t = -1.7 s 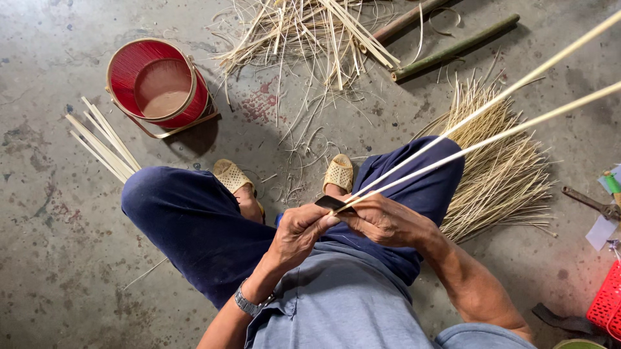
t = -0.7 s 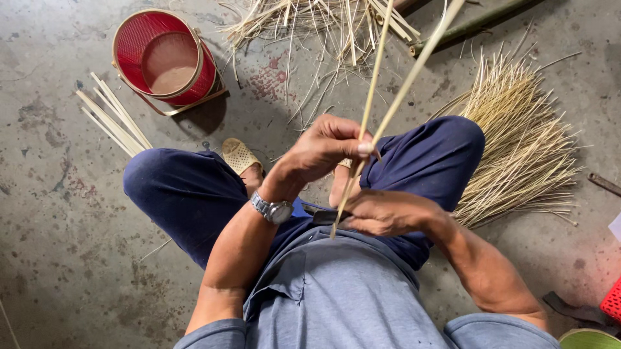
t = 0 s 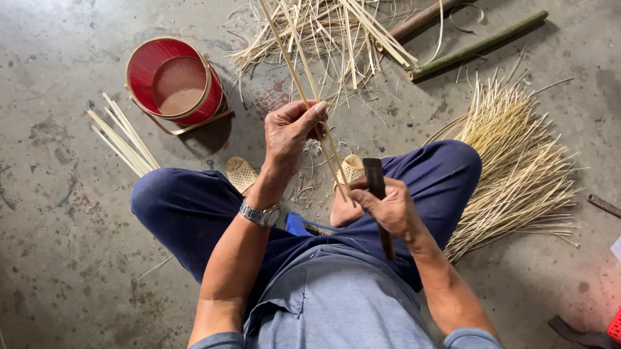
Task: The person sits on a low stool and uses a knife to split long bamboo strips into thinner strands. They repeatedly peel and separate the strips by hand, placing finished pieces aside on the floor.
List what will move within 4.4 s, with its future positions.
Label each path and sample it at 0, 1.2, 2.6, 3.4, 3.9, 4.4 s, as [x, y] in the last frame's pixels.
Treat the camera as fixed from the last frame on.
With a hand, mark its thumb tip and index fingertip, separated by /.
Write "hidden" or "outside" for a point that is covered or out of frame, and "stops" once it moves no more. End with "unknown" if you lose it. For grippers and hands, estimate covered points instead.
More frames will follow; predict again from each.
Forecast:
wooden-handled knife: [379, 206] [364, 206] [439, 191] [423, 183] [389, 203] [348, 152]
long pale bamboo strip: [309, 82] [259, 103] [324, 188] [326, 124] [245, 112] [304, 133]
thin bamboo strand: [296, 82] [287, 125] stops
left hand: [319, 108]/[325, 107] [202, 47]/[231, 44] [383, 190]/[389, 173] [326, 134]/[328, 124] [190, 72]/[195, 54] [267, 97]/[270, 86]
right hand: [357, 194]/[351, 190] [345, 210]/[348, 208] [408, 179]/[411, 169] [394, 174]/[398, 161] [359, 183]/[360, 162] [317, 145]/[309, 138]

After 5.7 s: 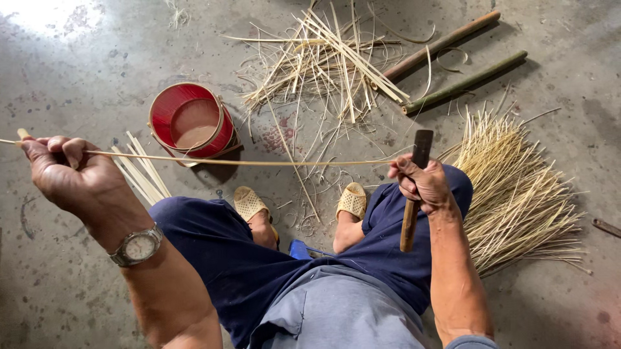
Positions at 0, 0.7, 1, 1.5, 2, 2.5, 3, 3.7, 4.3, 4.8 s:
wooden-handled knife: [414, 189] [428, 210] [425, 212] [396, 236] [372, 253] [370, 252] [374, 274] [369, 267] [369, 265] [370, 261]
long pale bamboo strip: [223, 162] [297, 173] [320, 180] [325, 209] [313, 207] [309, 204] [305, 205] [303, 210] [304, 212] [297, 213]
left hand: [21, 147]/[23, 127] [388, 197]/[396, 181] [367, 198]/[379, 186] [355, 240]/[356, 220] [349, 256]/[353, 234] [346, 255]/[351, 234] [344, 269]/[348, 249] [348, 266]/[350, 250] [348, 265]/[349, 248] [348, 262]/[348, 244]
right hand: [403, 156]/[393, 160] [416, 192]/[411, 197] [419, 175]/[412, 163] [388, 238]/[379, 225] [369, 260]/[359, 244] [368, 260]/[355, 243] [366, 277]/[355, 254] [368, 276]/[355, 257] [368, 274]/[355, 256] [372, 273]/[359, 246]

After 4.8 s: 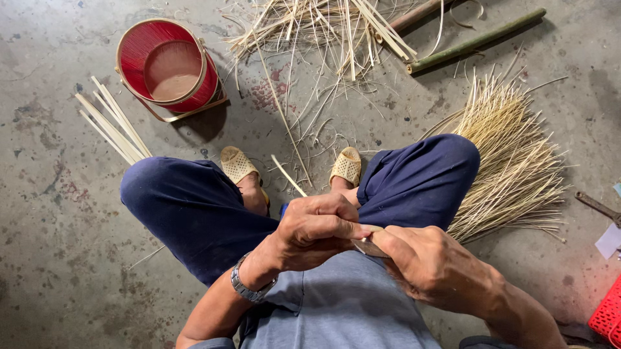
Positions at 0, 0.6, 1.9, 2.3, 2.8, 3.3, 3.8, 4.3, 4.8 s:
wooden-handled knife: [383, 249] [391, 239] [392, 213] [378, 220] [389, 211] [375, 216] [388, 215] [375, 214] [382, 214]
long pale bamboo strip: [306, 196] [299, 206] [342, 209] [360, 216] [376, 210] [403, 216] [434, 207] [435, 202] [445, 200]
thin bamboo strand: hidden hidden [426, 220] [434, 231] [465, 223] [483, 231] [504, 232] [505, 224] [506, 221]
left hand: [362, 251]/[364, 234] [355, 240]/[358, 223] [342, 215]/[343, 201] [356, 221]/[360, 209] [346, 217]/[343, 204] [360, 224]/[365, 208] [343, 220]/[345, 211] [362, 225]/[368, 199] [344, 220]/[345, 213]
right hand: [383, 261]/[374, 234] [380, 250]/[377, 236] [393, 227]/[389, 213] [388, 233]/[375, 219] [391, 221]/[386, 209] [376, 223]/[372, 217] [388, 225]/[381, 213] [372, 224]/[369, 217] [380, 221]/[376, 213]

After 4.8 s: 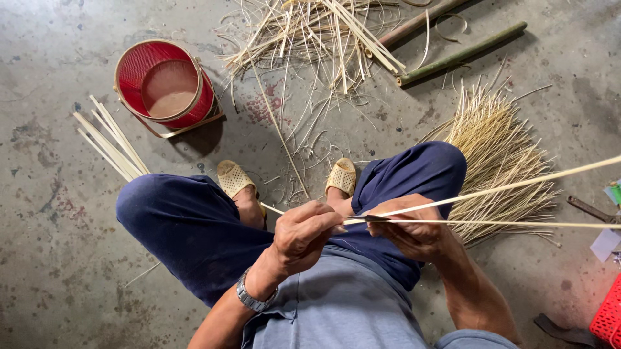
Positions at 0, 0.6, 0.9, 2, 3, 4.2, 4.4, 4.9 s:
wooden-handled knife: [376, 219] [381, 211] [375, 211] [357, 221] [371, 213] [352, 217] [345, 221] [335, 220]
long pale bamboo strip: [437, 204] [440, 196] [444, 183] [453, 193] [467, 186] [468, 173] [456, 153] [398, 129]
thin bamboo strand: [495, 223] [498, 206] [497, 207] [492, 230] [492, 200] [488, 202] [481, 174] [436, 117]
left hand: [339, 226]/[340, 218] [339, 227]/[339, 209] [338, 227]/[338, 218] [341, 229]/[346, 218] [334, 231]/[334, 212] [331, 232]/[331, 222] [316, 205]/[336, 202] [370, 187]/[375, 186]
right hand: [375, 226]/[370, 218] [379, 220]/[378, 207] [373, 220]/[368, 211] [357, 231]/[352, 220] [370, 221]/[370, 208] [354, 228]/[350, 220] [350, 230]/[347, 226] [344, 230]/[340, 224]

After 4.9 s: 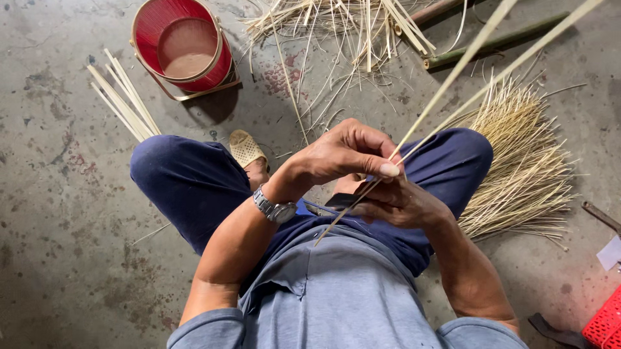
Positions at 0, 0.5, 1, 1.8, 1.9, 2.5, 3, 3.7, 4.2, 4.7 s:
wooden-handled knife: [347, 202] [327, 221] [393, 193] [480, 210] [480, 213] [365, 187] [396, 190] [467, 199] [446, 218] [413, 234]
long pale bamboo strip: [427, 111] [395, 93] [343, 80] [311, 89] [298, 32] [293, 58] [241, 65] [330, 167] [354, 173] [352, 174]
thin bamboo strand: [471, 102] [418, 78] [346, 96] [527, 83] [552, 92] hidden hidden hidden hidden hidden
left hand: [392, 170]/[397, 170] [383, 114]/[389, 118] [352, 70]/[357, 70] [305, 79]/[308, 71] [309, 83]/[311, 74] [340, 118]/[348, 105] [236, 11]/outside [399, 187]/[411, 164] [398, 217]/[410, 199] [393, 231]/[400, 215]
right hand: [355, 212]/[351, 207] [338, 234]/[342, 232] [363, 183]/[361, 170] [473, 177]/[468, 183] [474, 180]/[470, 190] [347, 193]/[348, 189] [332, 183]/[337, 164] [434, 179]/[430, 173] [434, 224]/[419, 212] [406, 246]/[404, 229]

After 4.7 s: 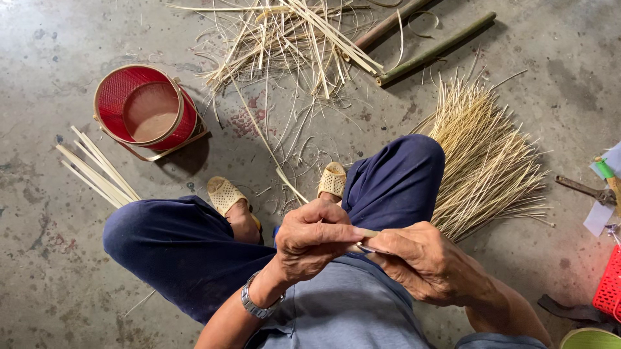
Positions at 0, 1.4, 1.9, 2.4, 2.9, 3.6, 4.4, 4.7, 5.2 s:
wooden-handled knife: [376, 249] [372, 259] [365, 257] [353, 263] [353, 255] [363, 232] [378, 239] [362, 249] [380, 242]
long pale bamboo strip: [309, 204] [302, 211] [286, 215] [289, 216] [292, 221] [291, 227] [301, 230] [310, 234] [329, 235]
left hand: [357, 250]/[359, 233] [357, 259]/[352, 245] [352, 259]/[352, 243] [349, 267]/[347, 248] [348, 260]/[342, 245] [337, 240]/[334, 225] [332, 243]/[331, 228] [344, 252]/[343, 237] [332, 243]/[331, 227]
right hand: [373, 262]/[366, 247] [378, 267]/[370, 251] [380, 269]/[371, 250] [371, 266]/[375, 261] [365, 266]/[370, 256] [367, 253]/[366, 244] [372, 251]/[365, 240] [363, 258]/[355, 248] [373, 251]/[366, 238]

